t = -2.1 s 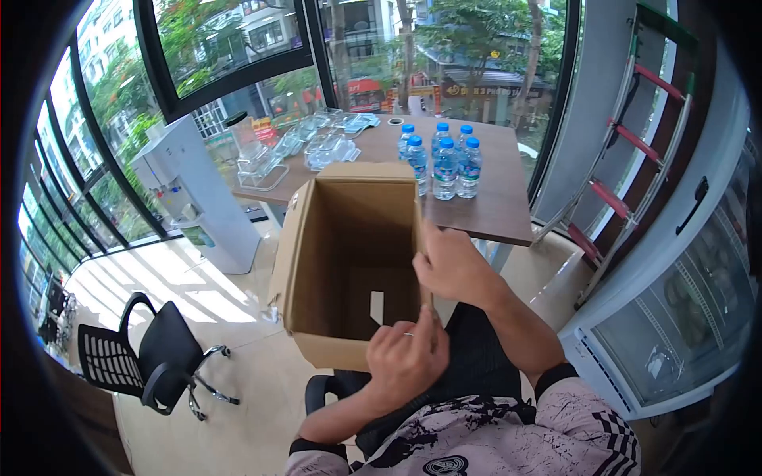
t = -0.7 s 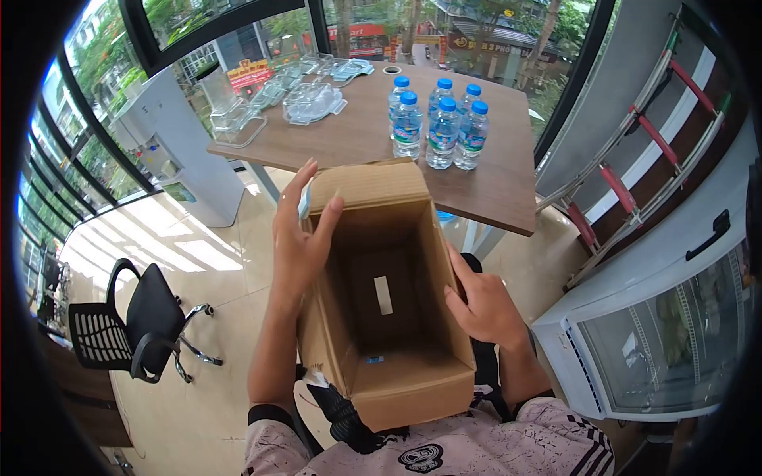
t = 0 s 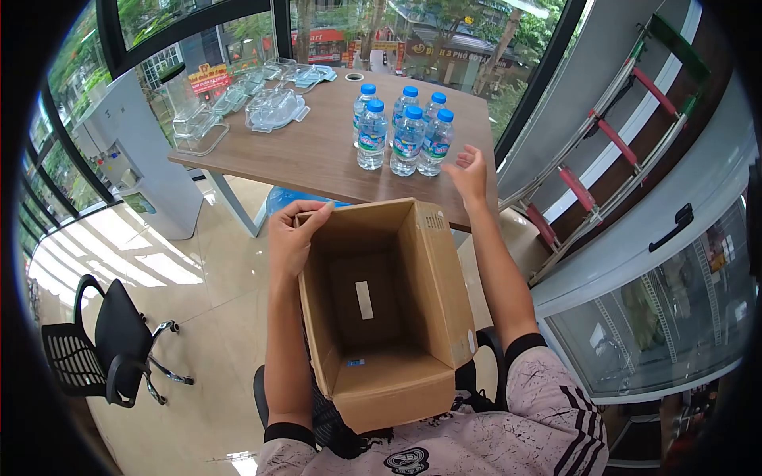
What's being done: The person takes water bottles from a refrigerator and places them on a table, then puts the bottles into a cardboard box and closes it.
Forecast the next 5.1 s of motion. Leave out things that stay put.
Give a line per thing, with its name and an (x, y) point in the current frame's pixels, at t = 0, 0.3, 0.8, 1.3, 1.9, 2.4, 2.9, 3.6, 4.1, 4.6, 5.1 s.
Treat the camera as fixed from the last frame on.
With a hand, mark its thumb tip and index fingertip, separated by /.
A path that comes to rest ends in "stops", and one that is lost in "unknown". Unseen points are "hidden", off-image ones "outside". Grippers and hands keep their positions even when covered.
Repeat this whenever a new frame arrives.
open cardboard box: (383, 307) (388, 313) (384, 319) (389, 345) (407, 371) (402, 382) (408, 388) (391, 391) (351, 389) (333, 391) (356, 388)
small water bottle with blue cap: (436, 143) (436, 143) (451, 208) (386, 416) hidden hidden hidden hidden (339, 355) (339, 355) hidden
small water bottle with blue cap: (407, 142) (407, 142) (407, 142) (407, 142) (407, 142) (407, 142) (407, 142) (407, 142) (407, 142) (410, 143) (462, 214)
left hand: (327, 207)/(326, 209) (340, 211)/(337, 213) (334, 216)/(332, 218) (337, 240)/(338, 237) (361, 272)/(358, 271) (355, 295)/(352, 290) (360, 299)/(356, 295) (314, 301)/(312, 296) (244, 332)/(245, 329) (225, 340)/(226, 336) (260, 318)/(262, 313)
right hand: (441, 165)/(462, 149) (421, 154)/(438, 137) (469, 209)/(465, 148) (421, 392)/(396, 362) unknown

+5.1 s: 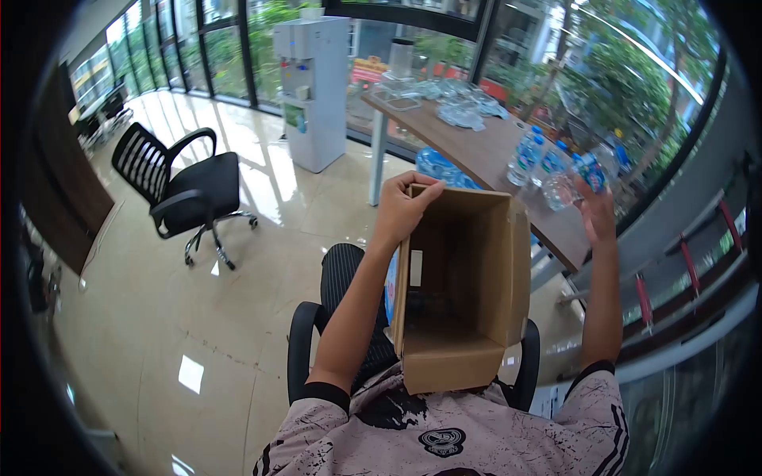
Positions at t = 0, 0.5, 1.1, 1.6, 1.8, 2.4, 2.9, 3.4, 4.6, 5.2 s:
open cardboard box: (457, 283) (491, 299) (510, 318) (518, 313) (519, 316) (496, 311) (463, 298) (445, 297) (472, 277) (477, 259)
small water bottle with blue cap: (583, 178) (538, 301) (505, 283) (488, 313) (486, 309) (462, 296) (419, 287) (401, 289) hidden hidden
left hand: (443, 185)/(438, 190) (502, 196)/(496, 199) (548, 223)/(543, 224) (554, 229)/(549, 230) (550, 231)/(545, 232) (510, 217)/(505, 218) (442, 204)/(435, 206) (397, 205)/(391, 206) (453, 201)/(452, 203) (471, 197)/(468, 200)
right hand: (576, 183)/(576, 170) (512, 334)/(516, 280) (503, 307)/(506, 296) (486, 326)/(491, 314) (481, 326)/(486, 314) (464, 309)/(467, 295) (432, 297)/(431, 284) (400, 290)/(397, 276) (522, 184)/(541, 185) (519, 169)/(540, 169)

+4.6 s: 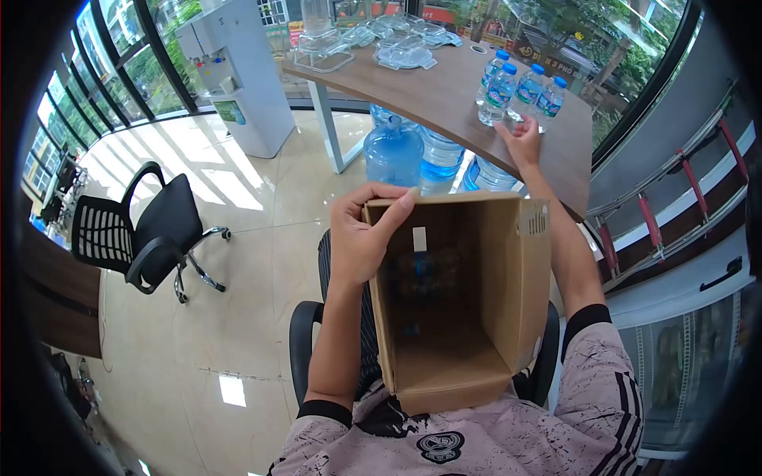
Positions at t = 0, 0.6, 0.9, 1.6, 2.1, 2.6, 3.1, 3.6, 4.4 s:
open cardboard box: (455, 297) (458, 270) (452, 284) (447, 310) (456, 313) (451, 307) (455, 305) (431, 275) (439, 253)
small water bottle with blue cap: (498, 95) (502, 99) (529, 83) (452, 370) (424, 290) (411, 254) (412, 253) hidden hidden
left hand: (408, 199)/(408, 199) (432, 181)/(431, 184) (421, 181)/(420, 186) (408, 198)/(406, 195) (405, 195)/(404, 194) (397, 194)/(393, 193) (400, 190)/(395, 191) (361, 163)/(363, 160) (363, 156)/(365, 159)
right hand: (497, 124)/(519, 118) (489, 105)/(514, 100) (523, 104)/(528, 80) (497, 352)/(467, 310) (427, 265)/(407, 236) (397, 248)/(391, 221) (394, 246)/(387, 219) (408, 323)/(391, 297) (540, 122)/(555, 128)

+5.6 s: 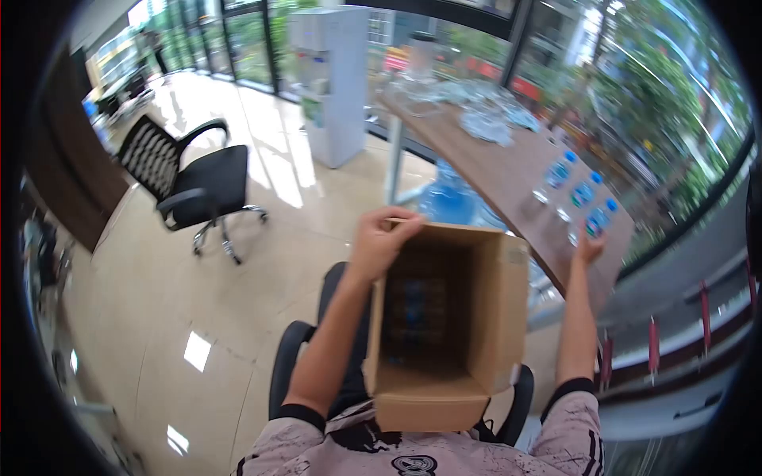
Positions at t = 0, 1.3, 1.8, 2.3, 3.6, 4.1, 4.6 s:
open cardboard box: (443, 319) (448, 335) (442, 340) (447, 340) (449, 340) (441, 328) (453, 327)
small water bottle with blue cap: (594, 223) (442, 305) (426, 287) (424, 293) (427, 290) hidden hidden
left hand: (419, 222)/(417, 222) (429, 216)/(429, 220) (421, 222)/(420, 225) (427, 225)/(425, 228) (423, 226)/(424, 228) (410, 208)/(415, 212) (417, 214)/(426, 223)
right hand: (581, 220)/(598, 226) (452, 317)/(447, 285) (411, 259)/(414, 243) (414, 254)/(414, 247) (413, 258)/(415, 252) (428, 271)/(434, 258) (557, 235)/(570, 240)

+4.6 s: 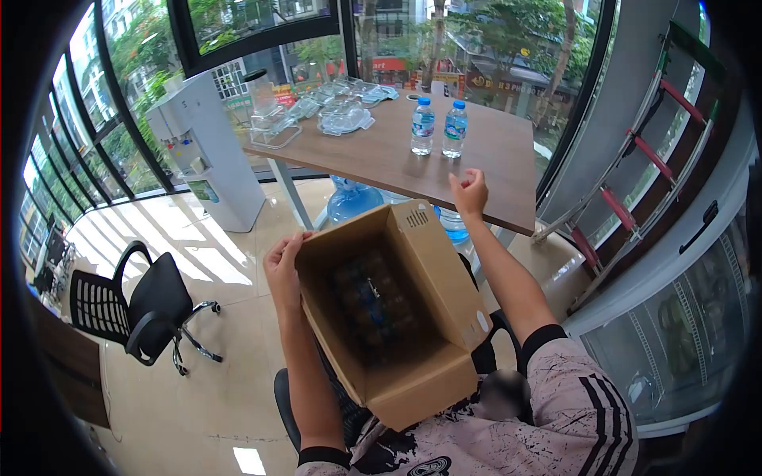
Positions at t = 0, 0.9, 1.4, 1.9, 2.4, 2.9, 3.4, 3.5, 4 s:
open cardboard box: (387, 309) (386, 282) (342, 318) (343, 338) (371, 313) (398, 305) (392, 302) (387, 302) (343, 314)
small water bottle with blue cap: (455, 130) (457, 130) (438, 137) (305, 341) (357, 329) (385, 313) hidden hidden hidden
left hand: (296, 234)/(310, 236) (300, 225)/(312, 231) (241, 268)/(253, 267) (232, 277)/(245, 275) (277, 233)/(290, 233) (321, 207)/(332, 210) (312, 211)/(323, 215) (296, 218)/(306, 219) (231, 267)/(242, 270)
right hand: (452, 175)/(468, 172) (445, 142)/(471, 135) (427, 145)/(442, 134) (358, 330)/(307, 301) (390, 319)/(372, 304) (393, 310)/(387, 301) (389, 307)/(377, 296) (371, 306)/(361, 286) (423, 140)/(441, 142)

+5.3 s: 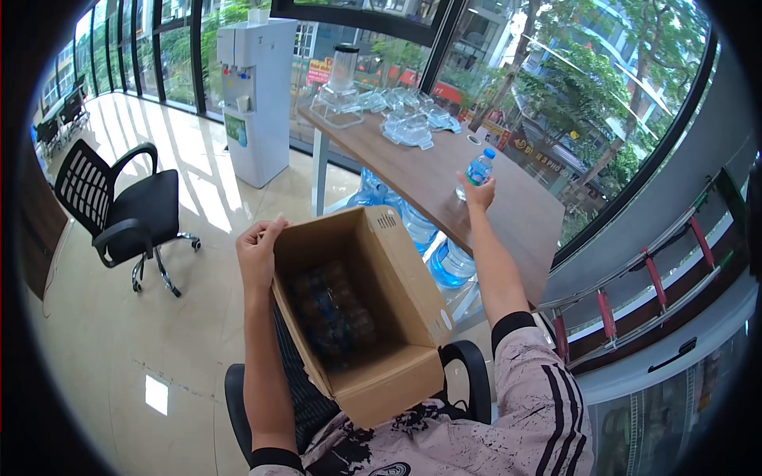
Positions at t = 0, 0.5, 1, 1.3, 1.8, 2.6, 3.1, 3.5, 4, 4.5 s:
open cardboard box: (357, 312) (397, 307) (430, 323) (433, 324) (421, 317) (382, 312) (351, 305) (352, 303) (350, 287) (339, 251)
small water bottle with blue cap: (476, 174) (483, 170) (442, 289) (425, 303) (389, 306) (348, 304) hidden hidden hidden hidden
left hand: (278, 220)/(286, 228) (349, 206)/(352, 215) (409, 209)/(408, 218) (416, 210)/(415, 220) (392, 206)/(393, 215) (319, 209)/(324, 216) (278, 213)/(283, 223) (277, 218)/(283, 223) (326, 301)/(287, 298) (289, 230)/(284, 235)
right hand: (461, 176)/(486, 176) (475, 187)/(483, 168) (465, 316)/(452, 279) (444, 322)/(431, 291) (392, 303)/(386, 285) (348, 302)/(342, 287) (387, 247)/(404, 221) (392, 273)/(413, 271) (401, 272)/(423, 269) (373, 223)/(389, 224)

